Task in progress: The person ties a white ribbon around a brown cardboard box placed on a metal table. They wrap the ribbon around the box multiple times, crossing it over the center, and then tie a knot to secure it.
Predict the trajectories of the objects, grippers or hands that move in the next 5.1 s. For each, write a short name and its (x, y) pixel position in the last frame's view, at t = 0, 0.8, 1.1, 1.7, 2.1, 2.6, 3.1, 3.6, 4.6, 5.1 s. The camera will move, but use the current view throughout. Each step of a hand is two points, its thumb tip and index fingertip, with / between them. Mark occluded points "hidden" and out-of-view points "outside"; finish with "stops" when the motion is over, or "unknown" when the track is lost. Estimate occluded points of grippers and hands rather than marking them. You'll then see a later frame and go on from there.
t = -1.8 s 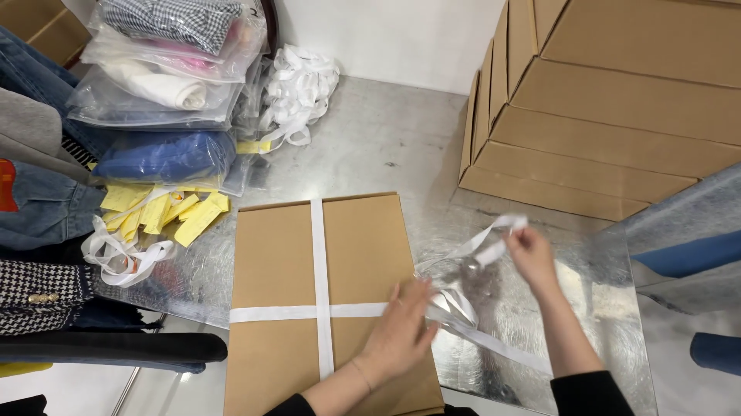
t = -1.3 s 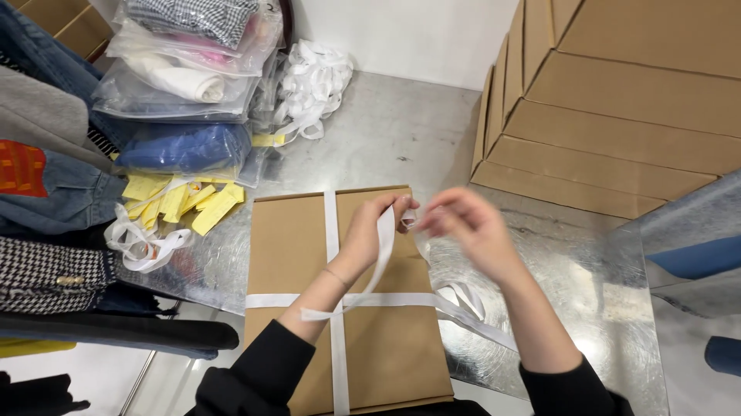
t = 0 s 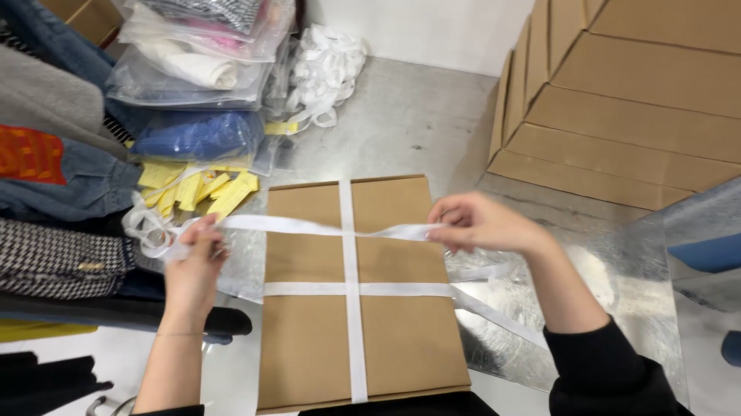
white ribbon: (352, 288) (346, 290) (346, 286) (345, 284) (338, 285) (349, 282) (355, 280) (355, 283) (356, 282) (352, 269)
left hand: (208, 226)/(216, 216) (375, 260)/(368, 289) (342, 247)/(328, 271) (274, 266)/(263, 296) (328, 280)/(321, 296) (347, 285)/(348, 292) (351, 283)/(352, 289) (326, 259)/(325, 254) (339, 264)/(335, 252) (195, 281)/(191, 281)
right hand: (434, 239)/(428, 233) (440, 241)/(431, 241) (401, 278)/(397, 265) (433, 241)/(431, 243) (472, 225)/(479, 198) (425, 261)/(425, 259) (378, 274)/(378, 273) (388, 257)/(390, 256) (368, 259)/(372, 256) (383, 256)/(388, 253)

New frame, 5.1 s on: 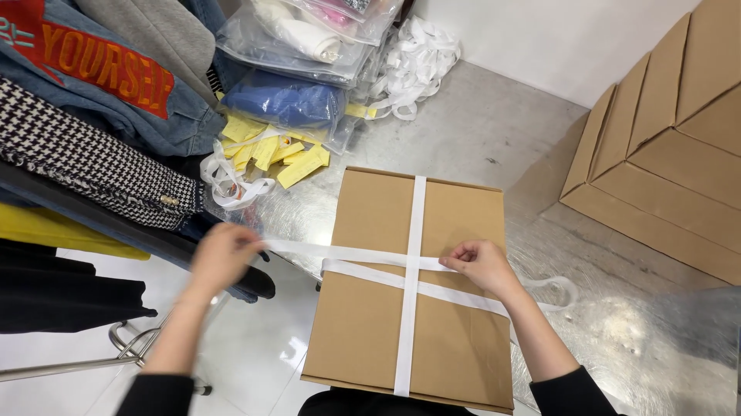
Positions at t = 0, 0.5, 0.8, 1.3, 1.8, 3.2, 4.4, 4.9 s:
white ribbon: (412, 270) (414, 279) (411, 281) (411, 283) (409, 291) (411, 276) (403, 298) (418, 288)
left hand: (263, 243)/(257, 242) (186, 259)/(166, 253) (374, 265)/(369, 250) (347, 240)/(338, 245) (372, 169)/(412, 153) (401, 137)/(401, 131) outside outside
right hand: (445, 265)/(450, 263) (540, 283)/(534, 299) (526, 299)/(510, 334) (547, 314)/(534, 313) (574, 173)/(560, 159) (580, 238)/(571, 220) outside (600, 56)/(577, 32)

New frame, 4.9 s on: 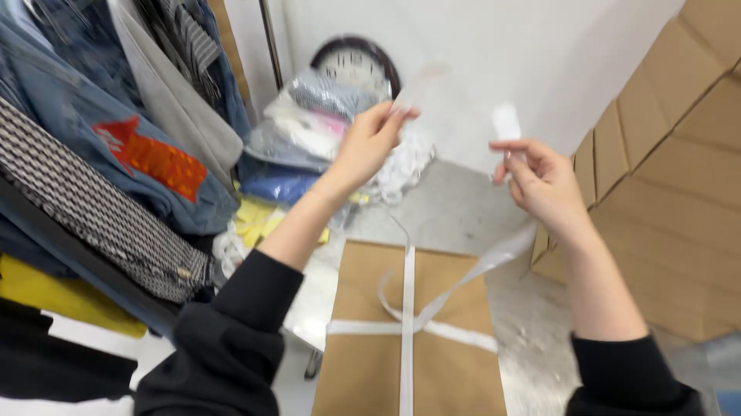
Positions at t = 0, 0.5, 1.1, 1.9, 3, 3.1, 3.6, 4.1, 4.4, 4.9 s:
white ribbon: (409, 324) (405, 332) (408, 340) (415, 341) (424, 329) (423, 329) (419, 330) (418, 327) (416, 318) (426, 316)
flat brown cardboard box: (411, 335) (411, 335) (411, 335) (420, 324) stops
left hand: (402, 112)/(413, 114) (332, 292)/(332, 269) (383, 326)/(380, 323) (387, 334)/(382, 330) (384, 312)/(379, 317) (383, 311)/(380, 317) (339, 331)/(326, 328) (297, 293)/(304, 289) (315, 201)/(326, 173) (454, 69)/(481, 42)
right hand: (510, 156)/(494, 143) (511, 337)/(514, 326) (449, 346)/(457, 356) (465, 341)/(466, 347) (501, 317)/(503, 328) (502, 318)/(504, 330) (522, 339)/(509, 362) (521, 314)/(519, 312) (547, 218)/(552, 208) (496, 82)/(486, 55)

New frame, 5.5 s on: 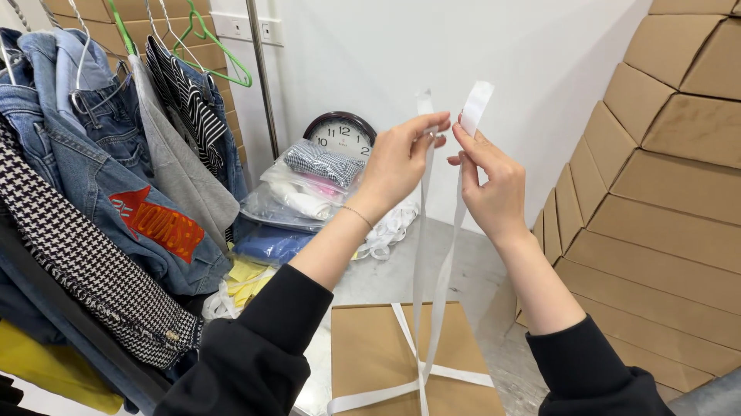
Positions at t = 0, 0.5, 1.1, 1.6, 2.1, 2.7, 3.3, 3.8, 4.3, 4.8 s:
white ribbon: (423, 372) (419, 383) (417, 395) (417, 395) (416, 390) (414, 398) (412, 379) (414, 377) (414, 367) (418, 378)
left hand: (429, 136)/(447, 115) (381, 167)/(368, 136) (291, 357)/(284, 330) (385, 392)/(372, 393) (354, 383)/(342, 386) (339, 400)/(333, 406) (353, 306)/(337, 329) (420, 200)/(437, 211) (421, 153)/(445, 123) (447, 139)/(442, 141)
right hand: (469, 153)/(452, 126) (480, 187)/(484, 149) (576, 382)/(570, 363) (494, 407)/outside (496, 394)/(500, 396) (500, 401)/(503, 402) (520, 331)/(532, 350) (469, 230)/(452, 241) (474, 160)/(473, 130) (480, 125)/(474, 129)

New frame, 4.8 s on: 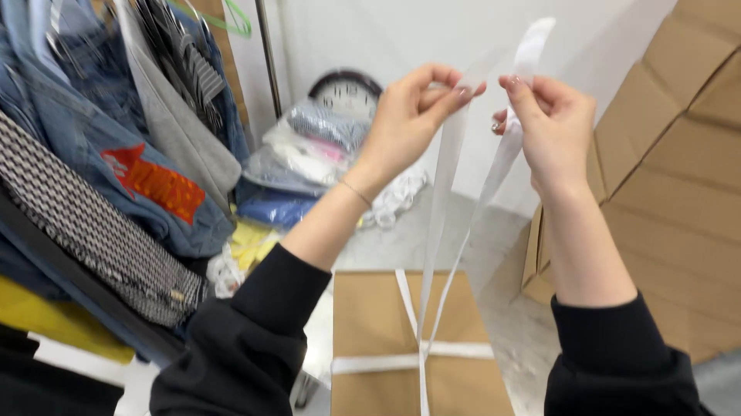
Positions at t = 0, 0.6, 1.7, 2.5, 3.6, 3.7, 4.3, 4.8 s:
white ribbon: (424, 348) (414, 359) (417, 356) stops
left hand: (470, 92)/(464, 96) (229, 292)/(224, 289) (369, 348)/(367, 358) (319, 347)/(329, 319) (337, 337)/(344, 350) (331, 341)/(332, 353) (326, 340)/(323, 367) (308, 344)/(319, 342)
right hand: (508, 77)/(500, 83) (631, 327)/(659, 328) (493, 345)/(492, 357) (532, 305)/(522, 293) (515, 355)/(513, 361) (520, 354)/(520, 359) (537, 351)/(538, 349) (536, 354)/(542, 349)

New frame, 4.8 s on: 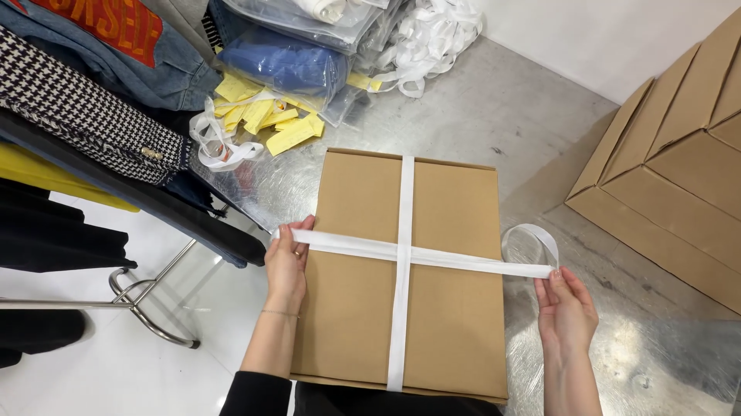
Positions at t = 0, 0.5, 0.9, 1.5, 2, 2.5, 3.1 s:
white ribbon: (404, 254) (406, 257) (403, 254) (411, 255) (404, 237) (409, 249) (405, 256)
left hand: (284, 226)/(298, 226) (351, 205)/(373, 204) (403, 178)/(439, 190) (400, 186)/(446, 254) (339, 189)/(348, 187) (217, 216)/(211, 200) (179, 227)/(174, 216)
right hand: (551, 277)/(561, 273) (492, 172)/(493, 149) (414, 227)/(404, 228) (444, 231)/(432, 235) (445, 242)/(434, 235) (529, 260)/(526, 251) (532, 267)/(533, 262)

